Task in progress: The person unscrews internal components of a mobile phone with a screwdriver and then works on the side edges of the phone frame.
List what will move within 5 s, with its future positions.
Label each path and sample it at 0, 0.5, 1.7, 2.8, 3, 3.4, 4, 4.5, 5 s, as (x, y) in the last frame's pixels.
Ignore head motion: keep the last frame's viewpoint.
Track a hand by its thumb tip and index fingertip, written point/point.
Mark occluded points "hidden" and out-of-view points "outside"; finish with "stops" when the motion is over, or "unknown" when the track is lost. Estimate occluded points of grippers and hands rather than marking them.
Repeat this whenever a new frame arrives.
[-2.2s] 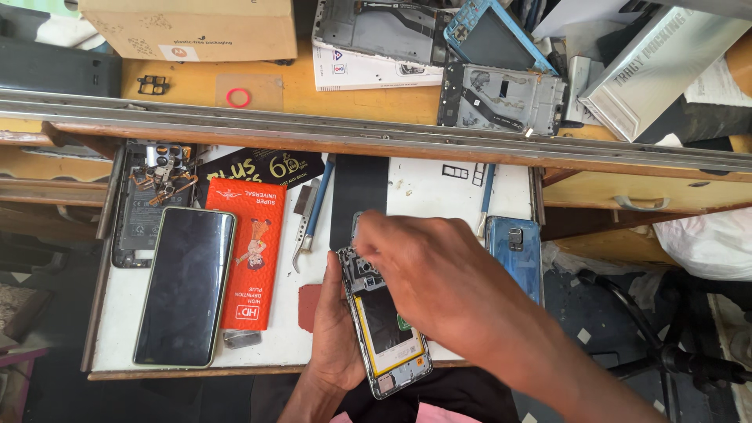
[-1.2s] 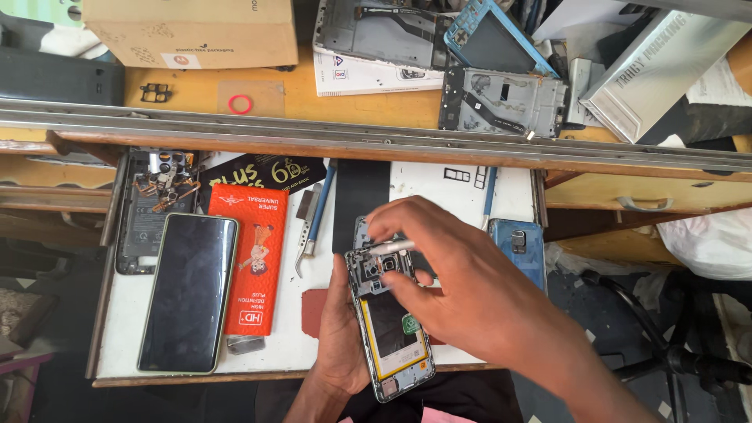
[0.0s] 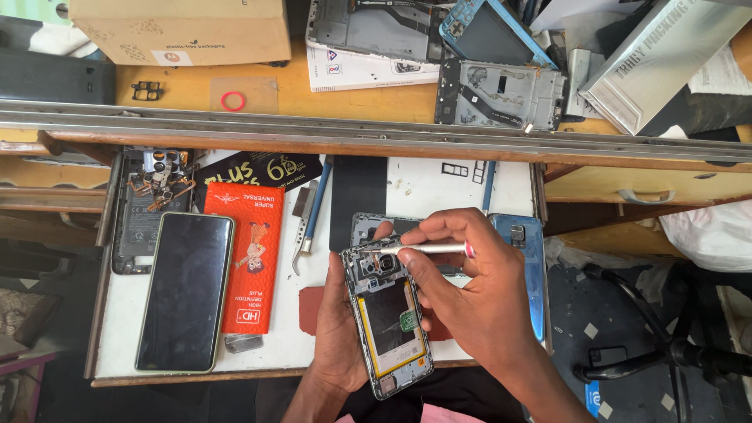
opened phone with yellow-edged battery: (385, 318) (385, 318) (387, 328) (396, 321) (400, 318) (402, 315) (393, 315) stops
silver screwdriver with pink cap: (428, 249) (430, 249) (374, 265) (482, 247) (482, 251) (508, 251) (461, 289) (436, 295) (408, 304)
left hand: (330, 257)/(389, 226) (329, 258)/(390, 227) (333, 260)/(407, 257) (335, 257)/(411, 235) (343, 250)/(434, 242) (342, 249)/(433, 239) (336, 250)/(413, 230) (339, 252)/(411, 234) (340, 254)/(396, 226)
right hand: (405, 257)/(419, 231) (409, 256)/(422, 231) (366, 262)/(356, 238) (465, 248)/(483, 227) (464, 251)/(480, 230) (490, 253)/(512, 230) (449, 286)/(470, 269) (418, 298)/(433, 282) (394, 307)/(409, 291)

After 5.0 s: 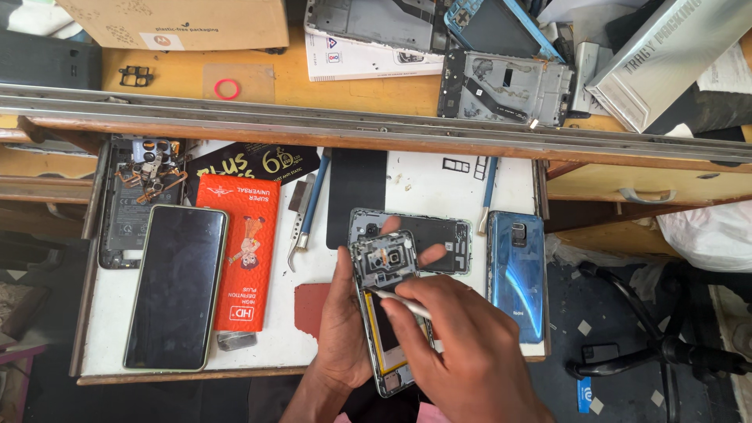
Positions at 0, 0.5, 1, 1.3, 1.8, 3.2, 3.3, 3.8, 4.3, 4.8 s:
silver screwdriver with pink cap: (409, 304) (400, 297) (391, 288) (385, 282) (392, 277) (499, 245) (504, 245) (490, 278) (489, 267) (458, 287)
left hand: (338, 251)/(396, 223) (337, 250)/(394, 227) (335, 249)/(393, 228) (334, 248)/(396, 233) (335, 249)/(394, 227) (345, 241)/(438, 232) (344, 241)/(437, 231) (343, 248)/(422, 232) (341, 247)/(423, 231) (335, 244)/(417, 228)
right hand: (394, 307)/(410, 291) (381, 310)/(374, 287) (387, 296)/(385, 261) (369, 304)/(375, 258) (386, 301)/(389, 256) (479, 244)/(501, 221) (485, 244)/(507, 220) (480, 274)/(502, 251) (477, 265)/(501, 242) (449, 294)/(460, 291)

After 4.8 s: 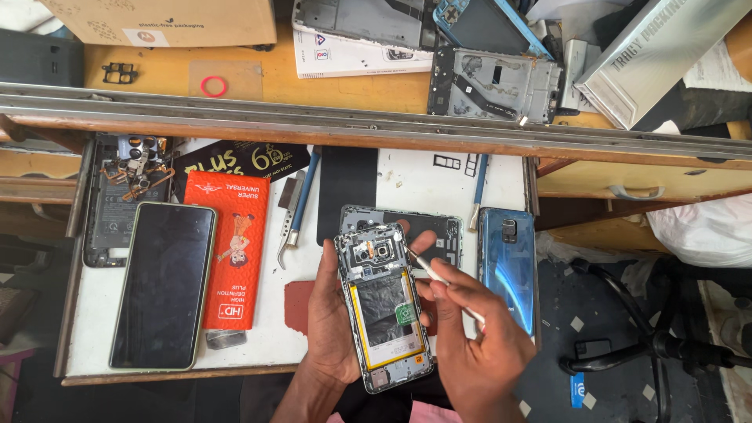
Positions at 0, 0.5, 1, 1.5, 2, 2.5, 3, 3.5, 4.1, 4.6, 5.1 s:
opened phone with yellow-edged battery: (384, 308) (382, 309) (380, 311) (378, 313) (375, 312) (375, 312) (371, 313) (370, 314) (370, 313) (378, 313) (380, 313)
left hand: (323, 243)/(405, 227) (322, 245)/(401, 229) (318, 247)/(399, 228) (320, 245)/(404, 230) (314, 245)/(395, 228) (315, 247)/(395, 228) (312, 249)/(390, 227) (310, 248)/(391, 229) (308, 247)/(390, 226) (319, 246)/(401, 226) (326, 247)/(406, 230)
right hand: (438, 292)/(448, 289) (424, 290)/(439, 291) (440, 291)/(452, 289) (426, 287)/(439, 292) (430, 291)/(444, 294) (432, 289)/(443, 290) (428, 293)/(442, 295) (431, 287)/(442, 293) (447, 279)/(455, 280) (462, 275)/(466, 279) (475, 262)/(474, 268)

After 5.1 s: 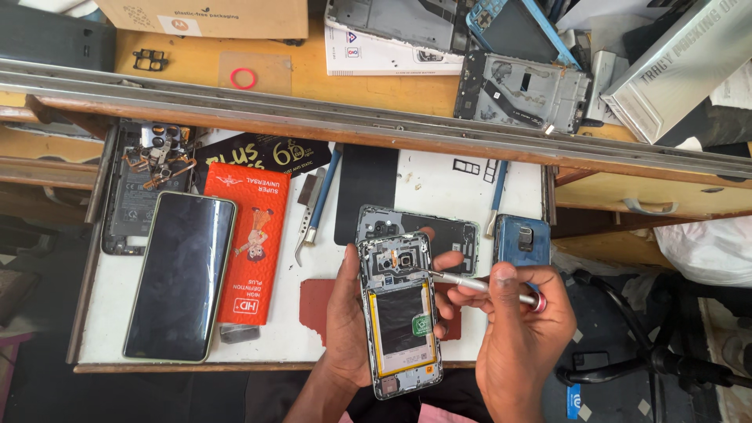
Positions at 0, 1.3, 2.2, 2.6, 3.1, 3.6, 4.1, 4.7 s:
opened phone with yellow-edged battery: (399, 315) (402, 312) (402, 312) (401, 310) (389, 309) (427, 336) (410, 325) (406, 312)
silver screwdriver with pink cap: (484, 287) (536, 290) (527, 286) (533, 296) (476, 326) (475, 276) (473, 208) (491, 319)
left hand: (347, 246)/(428, 233) (350, 244)/(431, 230) (349, 243)/(428, 231) (344, 240)/(427, 226) (317, 242)/(404, 216) (240, 317)/(384, 272) (358, 257)/(457, 274) (356, 242)/(435, 234)
right hand: (501, 269)/(497, 275) (526, 274)/(527, 305) (570, 259)/(532, 317) (551, 266)/(534, 322) (448, 327)/(455, 345) (496, 285)/(489, 281) (442, 230)/(441, 203) (487, 315)/(511, 304)

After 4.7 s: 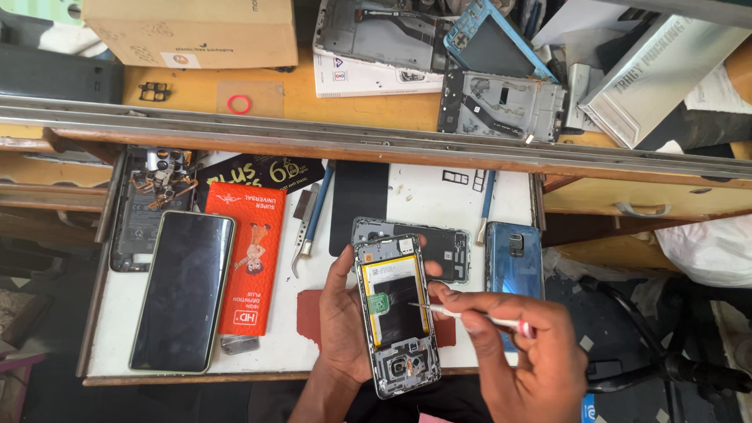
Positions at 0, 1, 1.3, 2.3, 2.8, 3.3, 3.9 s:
silver screwdriver with pink cap: (472, 316) (442, 286) (441, 283) (436, 258) (438, 256) (456, 270) (454, 273)
right hand: (469, 312)/(491, 301) (426, 284)/(457, 284) (420, 278)/(448, 275) (412, 267)/(423, 248) (409, 269)/(416, 229) (443, 275)/(458, 254) (441, 277)/(454, 253)

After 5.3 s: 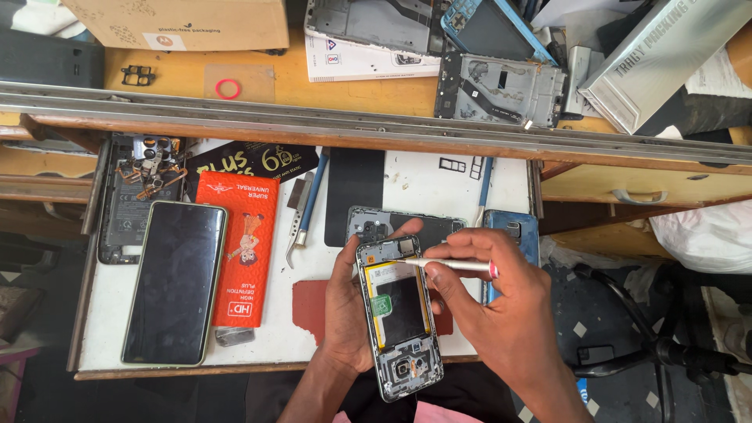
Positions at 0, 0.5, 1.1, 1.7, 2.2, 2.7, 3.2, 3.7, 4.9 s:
silver screwdriver with pink cap: (447, 264) (429, 258) (439, 255) (441, 254) (471, 234) (483, 237) (503, 239) (485, 261) (536, 254)
right hand: (433, 272)/(450, 244) (409, 272)/(412, 246) (423, 266)/(437, 244) (423, 263)/(439, 240) (454, 240)/(475, 214) (467, 244)/(489, 216) (488, 239)/(511, 214) (470, 255)/(492, 240) (540, 242)/(541, 242)

